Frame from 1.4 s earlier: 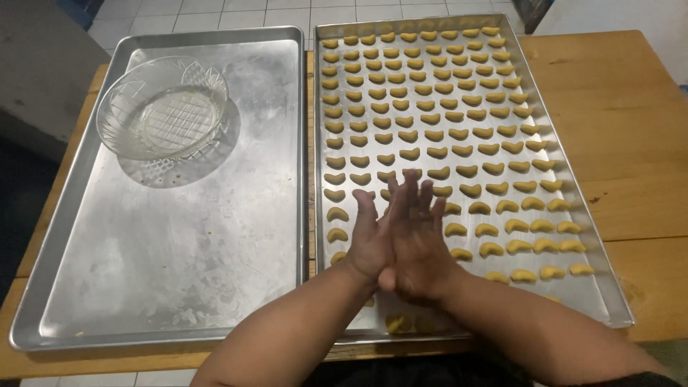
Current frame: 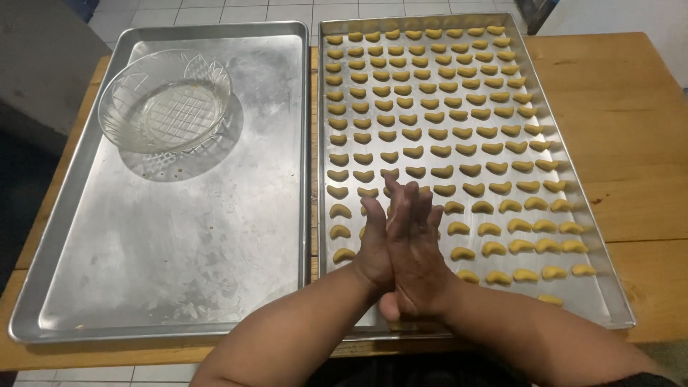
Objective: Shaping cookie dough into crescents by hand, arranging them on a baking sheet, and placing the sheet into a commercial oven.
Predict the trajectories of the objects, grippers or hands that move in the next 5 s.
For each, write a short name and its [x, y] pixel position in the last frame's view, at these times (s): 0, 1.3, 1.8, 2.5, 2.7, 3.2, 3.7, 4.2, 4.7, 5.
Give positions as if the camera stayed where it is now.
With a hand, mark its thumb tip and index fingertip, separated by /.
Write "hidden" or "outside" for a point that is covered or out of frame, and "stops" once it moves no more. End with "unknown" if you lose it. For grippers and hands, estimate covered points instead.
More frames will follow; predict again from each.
yellow cookie dough piece: hidden [416, 260] [426, 292] hidden hidden hidden hidden hidden hidden hidden
yellow cookie dough piece: hidden hidden [415, 319] [415, 319] [404, 320] [401, 324] [368, 293] hidden hidden hidden
left hand: [371, 222]/[423, 182] [397, 207]/[419, 180] [384, 244]/[385, 215] [360, 255]/[366, 225] [363, 255]/[372, 224] [368, 248]/[384, 223] [346, 239]/[397, 221] [333, 222]/[415, 206] [348, 174]/[410, 158] [347, 210]/[405, 178]
right hand: [394, 275]/[427, 175] [416, 266]/[413, 252] [424, 295]/[423, 282] [412, 323]/[410, 311] [412, 323]/[412, 321] [407, 332]/[405, 321] [373, 305]/[370, 288] [371, 249]/[402, 184] [375, 268]/[409, 169] [399, 193]/[426, 142]

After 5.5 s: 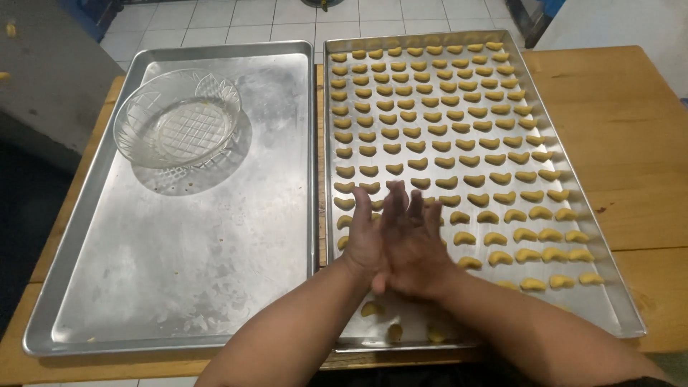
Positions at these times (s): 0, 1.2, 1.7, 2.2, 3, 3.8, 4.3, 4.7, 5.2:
left hand: [351, 189]/[414, 183] [342, 191]/[423, 182] [363, 246]/[425, 184] [345, 199]/[434, 173] [342, 203]/[438, 190] [352, 200]/[432, 207] [343, 197]/[435, 196] [412, 224]/[422, 191] [347, 215]/[433, 175]
right hand: [373, 275]/[393, 192] [415, 243]/[419, 163] [388, 231]/[427, 167] [383, 283]/[404, 189] [384, 265]/[405, 180] [385, 263]/[408, 181] [393, 209]/[439, 156] [406, 223]/[445, 157] [396, 273]/[419, 180]

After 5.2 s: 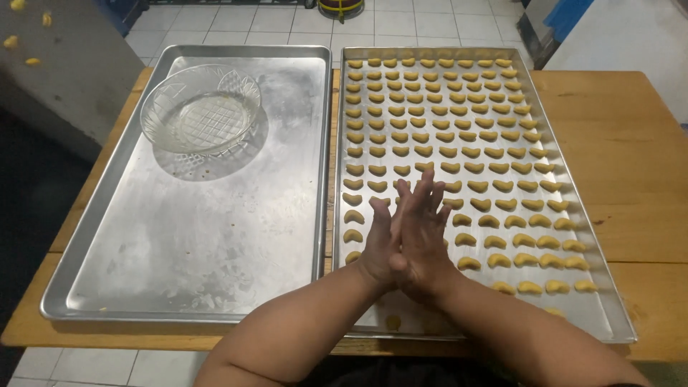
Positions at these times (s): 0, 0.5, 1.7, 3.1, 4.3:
yellow cookie dough piece: hidden [402, 230] [399, 303] hidden hidden
yellow cookie dough piece: [393, 321] [393, 321] [393, 321] [398, 257] hidden
left hand: [363, 203]/[444, 172] [350, 194]/[413, 181] [353, 230]/[368, 206] [347, 191]/[427, 200] [371, 209]/[453, 184]
right hand: [404, 262]/[429, 179] [400, 238]/[409, 205] [401, 307]/[401, 297] [390, 248]/[395, 188] [379, 306]/[410, 205]

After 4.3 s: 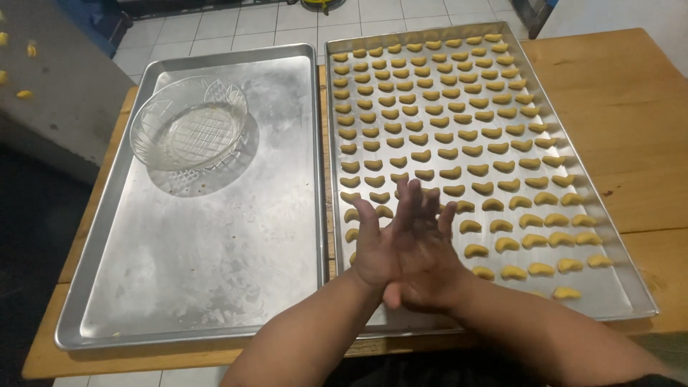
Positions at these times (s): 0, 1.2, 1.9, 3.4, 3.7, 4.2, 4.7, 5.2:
left hand: [360, 204]/[442, 169] [353, 200]/[441, 181] [353, 207]/[431, 187] [361, 235]/[428, 177] [359, 229]/[424, 182] [363, 236]/[429, 172] [332, 206]/[412, 178] [377, 213]/[396, 178]
right hand: [382, 299]/[403, 194] [405, 244]/[436, 161] [403, 230]/[439, 157] [410, 230]/[453, 154] [409, 233]/[448, 156] [395, 260]/[427, 174] [415, 242]/[426, 193] [406, 257]/[403, 245]

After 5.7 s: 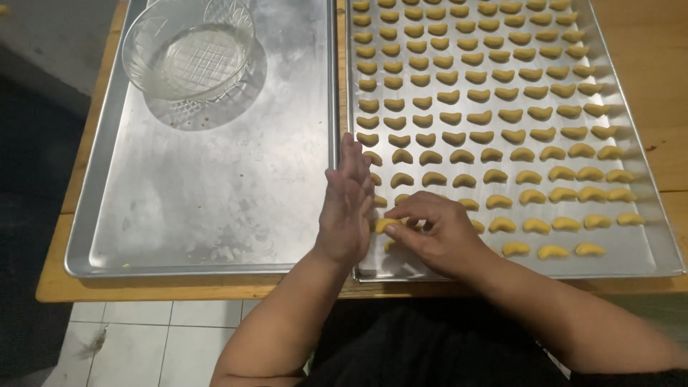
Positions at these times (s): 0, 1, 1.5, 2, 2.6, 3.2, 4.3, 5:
yellow cookie dough piece: [462, 269] [462, 269] [464, 251] hidden hidden hidden hidden hidden
left hand: [324, 169]/[350, 137] [386, 179]/[397, 147] [457, 148]/[479, 149] [399, 134]/[477, 137] [370, 159]/[426, 156] [396, 152]/[482, 159] [397, 163]/[476, 145] [401, 162]/[489, 139]
right hand: [388, 227]/[387, 216] [462, 256]/[460, 251] [475, 257]/[460, 248] [438, 203]/[436, 130] [426, 201]/[465, 121] [399, 270]/[437, 165] [434, 226]/[483, 127] [433, 218]/[476, 121]

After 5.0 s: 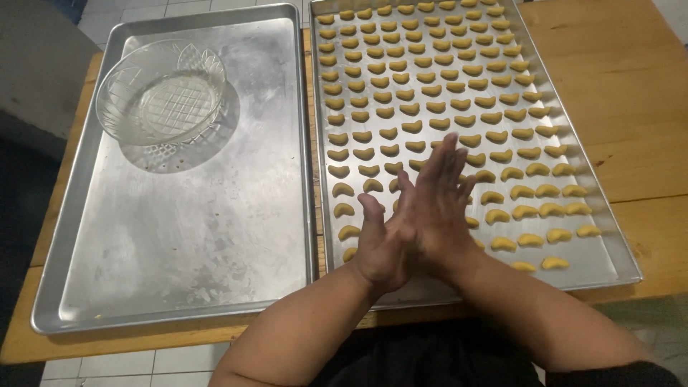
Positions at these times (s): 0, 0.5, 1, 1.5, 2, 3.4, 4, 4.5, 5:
yellow cookie dough piece: hidden hidden [407, 237] [467, 257] hidden hidden hidden [581, 254] [581, 254]
left hand: [362, 199]/[443, 171] [360, 209]/[446, 143] [343, 195]/[411, 168] [471, 211]/[468, 191] [527, 221]/[530, 208] [551, 237]/[550, 217] [506, 241]/[502, 218] [459, 258]/[452, 237] [369, 274]/[365, 258]
right hand: [398, 248]/[432, 153] [390, 242]/[427, 157] [408, 260]/[410, 231] [481, 262]/[477, 252] [549, 262]/[546, 252] [550, 274]/[554, 265] [522, 275]/[530, 269] [503, 253]/[501, 239] [460, 233]/[464, 225]

